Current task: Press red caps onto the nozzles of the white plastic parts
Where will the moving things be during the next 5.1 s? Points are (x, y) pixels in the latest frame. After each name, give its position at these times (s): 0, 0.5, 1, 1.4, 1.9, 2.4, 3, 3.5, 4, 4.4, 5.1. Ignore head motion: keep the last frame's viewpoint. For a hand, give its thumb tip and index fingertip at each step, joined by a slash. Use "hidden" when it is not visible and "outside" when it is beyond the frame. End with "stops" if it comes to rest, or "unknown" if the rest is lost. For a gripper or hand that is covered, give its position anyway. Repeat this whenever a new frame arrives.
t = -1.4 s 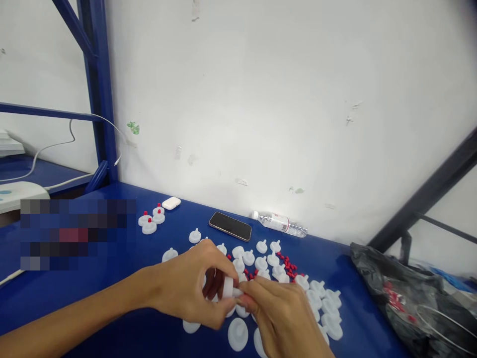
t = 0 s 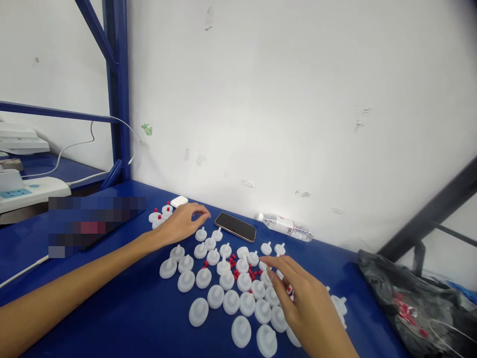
white plastic nozzle part: (157, 224) (173, 221) (191, 219) (206, 216) (241, 281) (236, 284) (229, 288) (210, 237) (200, 234) stops
white plastic nozzle part: (167, 215) (167, 215) (167, 215) (167, 215) (167, 215) (167, 215) (167, 215) (167, 215) hidden hidden (190, 213)
left hand: (208, 214)/(209, 218) (182, 217)/(179, 216) (197, 227)/(192, 222) (213, 221)/(220, 205) (238, 286)/(258, 267) (238, 287)/(258, 273) (229, 314)/(229, 305) (216, 251)/(215, 253) (204, 227)/(200, 232) (198, 228)/(195, 228) (190, 211)/(187, 212)
right hand: (272, 272)/(260, 260) (271, 274)/(259, 261) (272, 271)/(259, 260) (268, 271)/(266, 280) (248, 284)/(249, 302) (244, 285)/(241, 302) (246, 291)/(247, 315) (293, 270)/(285, 276) (281, 268)/(273, 258) (276, 271)/(267, 263) (275, 272)/(264, 257)

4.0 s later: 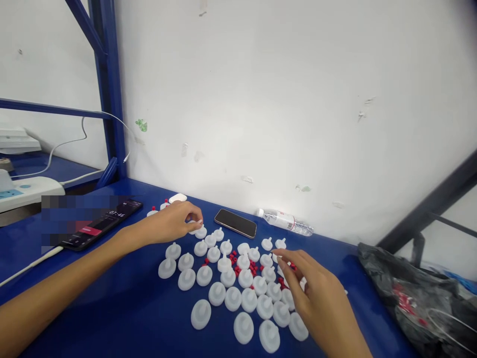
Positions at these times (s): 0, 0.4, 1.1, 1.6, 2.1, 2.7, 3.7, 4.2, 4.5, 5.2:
white plastic nozzle part: hidden hidden (188, 210) (229, 258) (234, 286) (220, 290) (195, 219) (196, 223) stops
white plastic nozzle part: (165, 206) (165, 206) (165, 206) (165, 206) (165, 206) (165, 206) (165, 206) (172, 210) (175, 212) (193, 203)
left hand: (203, 224)/(199, 230) (197, 226)/(194, 226) (189, 208)/(185, 210) (239, 272)/(239, 245) (249, 303)/(242, 274) (229, 325)/(215, 315) (204, 214)/(199, 216) (175, 202)/(172, 204) (181, 209)/(176, 206) (196, 205)/(203, 194)
right hand: (283, 264)/(274, 254) (277, 267)/(268, 259) (277, 268)/(266, 253) (257, 275)/(262, 298) (250, 287)/(252, 308) (237, 305)/(234, 319) (278, 272)/(287, 289) (286, 271)/(283, 278) (281, 272)/(292, 299) (272, 292)/(298, 226)

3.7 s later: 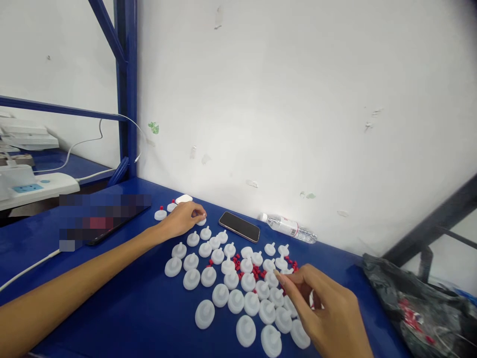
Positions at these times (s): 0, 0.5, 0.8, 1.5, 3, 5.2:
white plastic nozzle part: (172, 207) (180, 211) (183, 212) (201, 204) (216, 212) (216, 228)
left hand: (210, 216)/(205, 217) (183, 202)/(179, 204) (188, 210)/(183, 207) (203, 207)/(210, 197) (225, 219)/(220, 217) unknown
right hand: (283, 276)/(292, 294) (291, 276)/(287, 283) (286, 277)/(296, 304) (277, 296)/(305, 233) (330, 271)/(321, 266) (294, 278)/(286, 274)

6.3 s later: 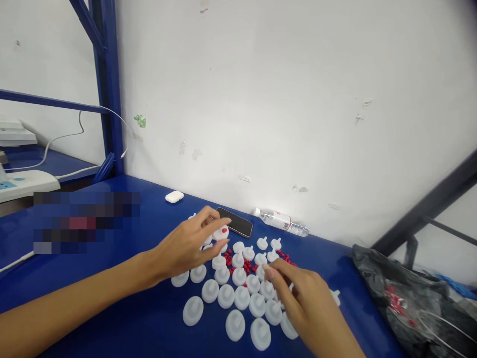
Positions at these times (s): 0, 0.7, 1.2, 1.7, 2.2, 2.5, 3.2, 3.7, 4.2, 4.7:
white plastic nozzle part: (220, 232) (230, 270) (219, 272) (187, 208) hidden hidden hidden hidden hidden (177, 226)
black smartphone: (236, 223) (236, 223) (236, 223) (236, 223) (236, 223) (236, 223) (248, 215) (247, 215) (242, 213) (242, 213)
left hand: (224, 240)/(231, 223) (238, 286)/(238, 265) (228, 276)/(206, 291) (197, 208)/(193, 210) (179, 218)/(178, 218) (215, 222)/(215, 217) (247, 218)/(247, 210) (246, 218)/(247, 210) (251, 202)/(255, 193) (200, 187)/(202, 196)
right hand: (265, 269)/(271, 289) (245, 279)/(250, 302) (263, 287)/(256, 292) (283, 272)/(275, 259) (283, 265)/(275, 258) (283, 264)/(274, 253) (286, 264)/(274, 251) (285, 263)/(273, 257) (335, 254)/(320, 249) (341, 279)/(333, 278)

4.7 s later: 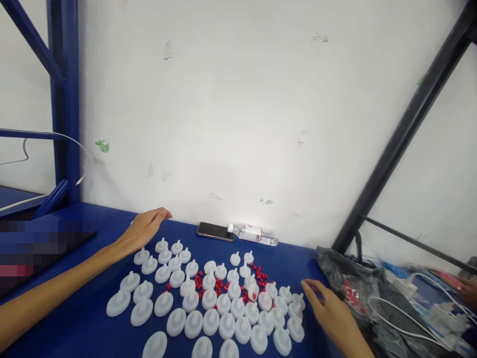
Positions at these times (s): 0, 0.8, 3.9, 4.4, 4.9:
left hand: (168, 211)/(172, 220) (170, 218)/(172, 227) (183, 236)/(183, 246) (186, 236)/(182, 246) (187, 237)/(182, 247)
right hand: (304, 284)/(300, 284) (254, 289)/(248, 280) unknown

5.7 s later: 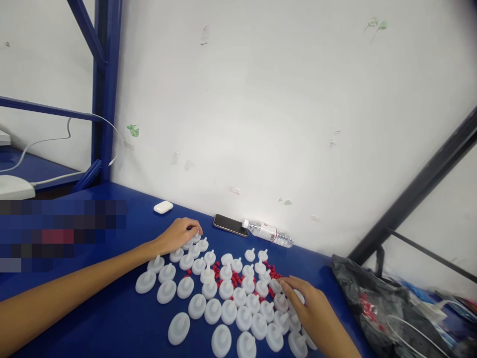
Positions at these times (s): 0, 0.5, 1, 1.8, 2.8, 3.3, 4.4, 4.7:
white plastic nozzle part: (276, 285) (276, 285) (276, 286) (281, 280) (284, 279) (280, 272) (215, 248) (211, 239)
left hand: (207, 227)/(200, 235) (207, 226)/(200, 235) (207, 227)/(200, 235) (206, 227)/(201, 234) (205, 222)/(201, 234) (190, 204)/(200, 218) (220, 253)/(228, 242) (213, 238)/(221, 227)
right hand: (284, 284)/(278, 281) (284, 285)/(276, 281) (282, 287)/(274, 281) (286, 281)/(280, 272) (289, 273)/(285, 272) (285, 272)/(284, 273) (267, 251)/(261, 244) (283, 249)/(282, 252)

